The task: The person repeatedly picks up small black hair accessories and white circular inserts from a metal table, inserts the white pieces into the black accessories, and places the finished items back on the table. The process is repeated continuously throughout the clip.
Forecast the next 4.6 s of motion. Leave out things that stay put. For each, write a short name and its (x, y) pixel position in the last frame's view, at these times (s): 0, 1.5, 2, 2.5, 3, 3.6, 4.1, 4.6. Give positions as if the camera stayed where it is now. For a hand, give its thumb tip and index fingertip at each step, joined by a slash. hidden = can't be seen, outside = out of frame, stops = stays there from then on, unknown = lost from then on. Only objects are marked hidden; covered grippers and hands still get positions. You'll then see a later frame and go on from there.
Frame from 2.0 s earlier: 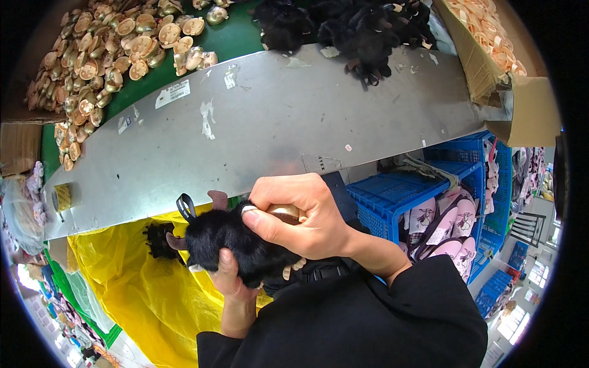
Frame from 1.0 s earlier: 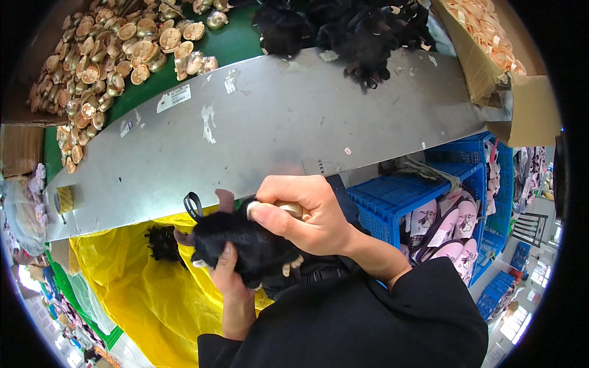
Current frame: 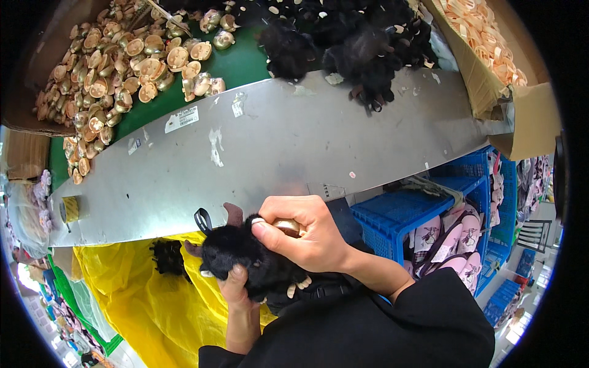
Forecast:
black plush toy with horns and loop: (247, 256) (226, 246) (224, 243) (229, 239) (224, 232) (205, 235) (218, 227) (233, 233)
gold domed doll face: (287, 227) (256, 239) (247, 232) (243, 234) (242, 224) (222, 244) (235, 234) (256, 214)
left hand: (227, 265)/(233, 225) (234, 243)/(230, 233) (223, 241)/(232, 229) (226, 237)/(237, 228) (236, 235)/(230, 223) (222, 234)/(213, 228) (231, 230)/(230, 221) (223, 238)/(229, 209)
right hand: (257, 230)/(266, 234) (239, 234)/(238, 224) (230, 225)/(236, 213) (225, 233)/(232, 218) (224, 221)/(227, 211) (223, 256)/(202, 234) (229, 253)/(220, 221) (236, 235)/(240, 211)

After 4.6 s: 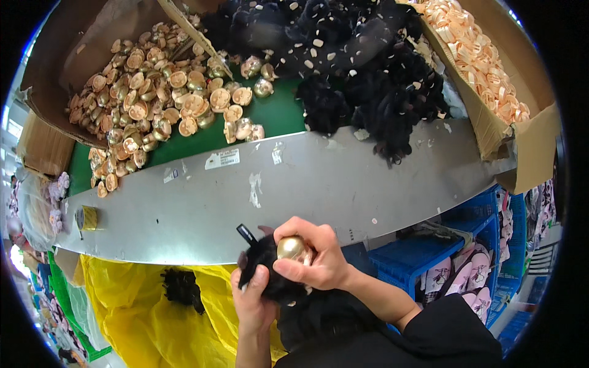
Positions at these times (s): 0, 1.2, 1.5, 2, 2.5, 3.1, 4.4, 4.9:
black plush toy with horns and loop: (268, 267) (274, 272) (279, 272) (274, 274) (285, 272) (289, 294) (310, 305) (325, 275)
gold domed doll face: (294, 251) (301, 263) (303, 260) (293, 265) (302, 257) (307, 289) hidden hidden
left hand: (260, 270)/(264, 246) (276, 276)/(269, 254) (283, 273)/(273, 258) (286, 270)/(270, 270) (299, 274)/(284, 275) (293, 289)/(282, 281) (315, 307)/(298, 312) (328, 294)/(312, 285)
right hand: (275, 268)/(279, 247) (285, 271)/(291, 251) (280, 265)/(297, 244) (287, 265)/(282, 237) (294, 265)/(297, 246) (325, 284)/(300, 263) (315, 331)/(327, 312) (314, 295)/(341, 257)

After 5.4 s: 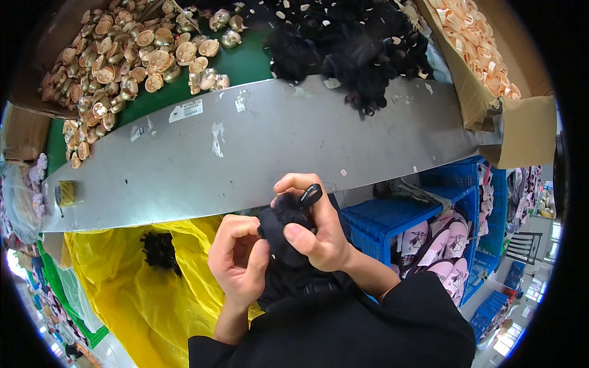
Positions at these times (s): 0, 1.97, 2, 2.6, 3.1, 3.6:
black plush toy with horns and loop: (285, 228) (269, 209) (268, 210) (274, 216) (243, 250) (252, 236)
cream slotted round insert: hidden hidden hidden (357, 143) (264, 249) hidden
left hand: (269, 239)/(259, 234) (266, 219)/(254, 204) (264, 219)/(252, 204) (270, 224)/(261, 202) (278, 244)/(266, 228) (276, 239)/(247, 225)
right hand: (287, 227)/(282, 187) (411, 73)/(424, 67) (409, 71)/(423, 64) (354, 162)/(352, 112) (263, 268)/(249, 224) (252, 259)/(259, 237)

